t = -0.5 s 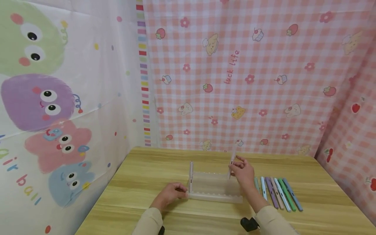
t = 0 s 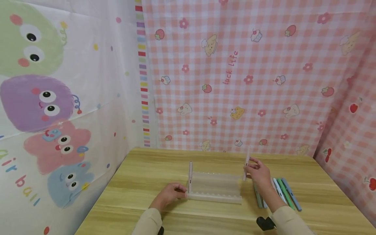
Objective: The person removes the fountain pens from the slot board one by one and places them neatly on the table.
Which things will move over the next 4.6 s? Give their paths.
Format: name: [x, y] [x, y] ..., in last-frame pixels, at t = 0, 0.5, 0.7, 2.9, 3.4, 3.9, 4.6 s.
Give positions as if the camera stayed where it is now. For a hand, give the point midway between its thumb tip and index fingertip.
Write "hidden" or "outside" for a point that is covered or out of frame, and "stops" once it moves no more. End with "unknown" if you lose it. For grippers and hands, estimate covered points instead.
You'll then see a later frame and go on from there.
pale pink fountain pen: [246, 164] [265, 166] [275, 169] hidden hidden [298, 195] hidden
right hand: [243, 160] [261, 163] [269, 165] unknown

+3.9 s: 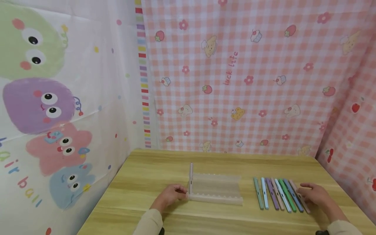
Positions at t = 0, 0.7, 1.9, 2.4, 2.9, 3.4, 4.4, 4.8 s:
pale lilac fountain pen: [191, 178] [191, 178] [191, 178] [191, 178] [191, 178] [192, 175] [211, 159] [224, 155]
right hand: [293, 184] [265, 161] [199, 175] [191, 178] [190, 178] [190, 176] [208, 156] [221, 152]

